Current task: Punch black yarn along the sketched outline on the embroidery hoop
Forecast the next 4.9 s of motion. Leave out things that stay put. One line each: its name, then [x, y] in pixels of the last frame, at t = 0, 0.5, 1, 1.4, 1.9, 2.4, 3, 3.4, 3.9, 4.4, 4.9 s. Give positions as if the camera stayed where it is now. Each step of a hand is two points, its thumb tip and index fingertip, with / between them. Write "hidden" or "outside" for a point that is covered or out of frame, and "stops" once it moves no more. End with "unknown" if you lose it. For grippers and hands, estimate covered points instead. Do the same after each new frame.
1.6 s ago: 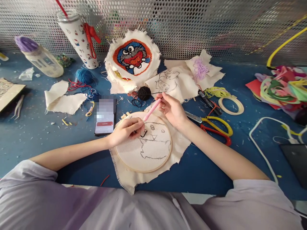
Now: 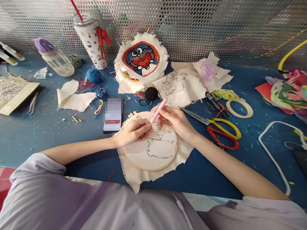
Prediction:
pink punch needle: [159, 111] [165, 112] [175, 121] [174, 118] [169, 111] [162, 102] [153, 101] [151, 102] [152, 103] [152, 105] [158, 112]
smartphone: [113, 115] [113, 115] [114, 115] [113, 108] [110, 102] stops
left hand: [153, 124]/[149, 134] [142, 141]/[143, 129] [116, 133]/[107, 107] [119, 125]/[105, 101] [115, 114]/[104, 95] [140, 111]/[146, 115] [143, 117]/[139, 127] [145, 116]/[146, 124] [143, 118]/[145, 127] [144, 121]/[141, 130] [144, 126]/[137, 134]
right hand: [160, 109]/[156, 113] [164, 111]/[162, 115] [173, 121]/[169, 122] [172, 119]/[169, 118] [167, 108]/[166, 111] [159, 99]/[161, 107] [160, 84]/[156, 94] [155, 86]/[152, 93] [162, 79]/[157, 90] [162, 81]/[156, 91] [179, 88]/[183, 89]

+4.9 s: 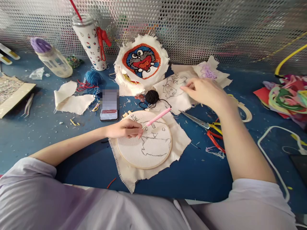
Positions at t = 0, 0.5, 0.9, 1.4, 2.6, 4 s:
pink punch needle: [158, 117] [158, 116] [156, 114] [147, 101] [182, 105] [174, 99]
embroidery hoop with rabbit sketch fabric: [144, 140] [144, 140] [144, 140] [144, 140] [150, 139] [152, 152]
loose fabric piece with sketch: [177, 88] [161, 69] [146, 50] [146, 54] stops
left hand: [144, 131]/[137, 139] [144, 130]/[138, 139] [144, 127]/[138, 136] [142, 118]/[139, 128] [142, 122]/[142, 115] [151, 129]/[149, 120]

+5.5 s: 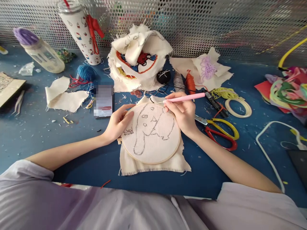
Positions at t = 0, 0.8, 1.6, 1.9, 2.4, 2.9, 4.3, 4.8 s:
pink punch needle: [185, 98] [173, 95] [179, 95] [180, 94] [178, 95] [174, 100] hidden hidden
embroidery hoop with rabbit sketch fabric: [151, 133] [151, 138] [151, 139] [151, 138] [150, 139] [150, 139] [192, 134] [173, 104]
left hand: [134, 112]/[136, 107] [138, 115]/[139, 113] [138, 113]/[139, 114] [138, 113]/[139, 113] [137, 114]/[138, 113] [139, 116]/[138, 113] [136, 104]/[128, 110] [134, 104]/[132, 108]
right hand: [165, 100]/[167, 99] [154, 99]/[158, 102] [159, 98]/[163, 103] [160, 98]/[164, 102] [158, 100]/[162, 102] [155, 104]/[157, 105] unknown

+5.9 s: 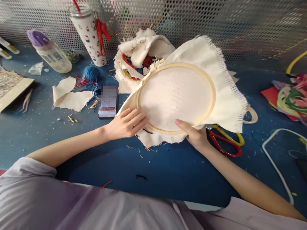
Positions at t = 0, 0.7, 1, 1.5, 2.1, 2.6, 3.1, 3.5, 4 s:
embroidery hoop with rabbit sketch fabric: [176, 99] [175, 96] [175, 99] [175, 100] [175, 101] [173, 103] [175, 103] [184, 100] [161, 141]
left hand: [143, 120]/[146, 119] [136, 114]/[140, 115] [137, 113]/[137, 116] [135, 117]/[143, 116] [137, 118]/[143, 117] [141, 119]/[141, 118] [143, 121]/[140, 120] [143, 132]/[139, 132] [122, 101]/[133, 108]
right hand: [174, 121]/[181, 105] [169, 121]/[170, 109] [170, 123]/[167, 117] [169, 123]/[167, 120] [168, 124]/[169, 118] [168, 124]/[173, 116] [171, 120]/[176, 110] [172, 124]/[173, 113] [180, 136]/[173, 128]

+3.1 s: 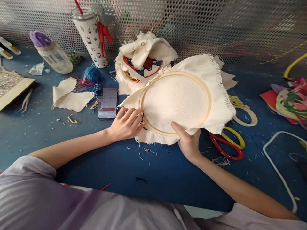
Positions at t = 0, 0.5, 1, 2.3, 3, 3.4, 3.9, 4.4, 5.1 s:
pink punch needle: hidden hidden [164, 98] [154, 103] [158, 105] [158, 105] [163, 110] [173, 103] [166, 104]
embroidery hoop with rabbit sketch fabric: [175, 104] [184, 101] [161, 142] [148, 149] [148, 150] [148, 150] [150, 148] [152, 147] [151, 141]
left hand: [143, 123]/[140, 121] [143, 133]/[139, 133] [122, 102]/[133, 109] [136, 119]/[133, 118] [136, 120]/[131, 120] [136, 119]/[131, 119] [134, 119]/[126, 96] [141, 117]/[143, 111] [139, 114]/[139, 116]
right hand: [171, 122]/[176, 112] [172, 126]/[173, 115] [180, 137]/[174, 129] [157, 93]/[158, 90] [173, 78]/[165, 79] [183, 74]/[165, 80] [149, 111]/[144, 110] [154, 106]/[145, 105] [152, 104]/[152, 109]

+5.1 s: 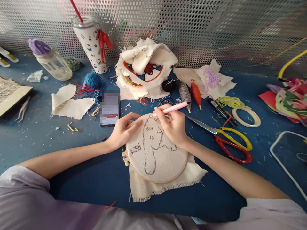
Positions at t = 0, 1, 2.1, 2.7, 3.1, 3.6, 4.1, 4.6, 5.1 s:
pink punch needle: [173, 109] [177, 104] [178, 105] [164, 120] [178, 106] [175, 111] [173, 116] [178, 108] [165, 121]
left hand: [143, 120]/[143, 122] [144, 120]/[144, 122] [146, 121]/[147, 121] [145, 121]/[147, 120] stops
right hand: [156, 109]/[156, 114] [161, 104]/[161, 113] [164, 105]/[161, 114] [150, 119]/[151, 123] [165, 105]/[162, 115] [159, 112]/[157, 119] [154, 117]/[154, 123] [164, 107]/[161, 117] [147, 123]/[147, 126]

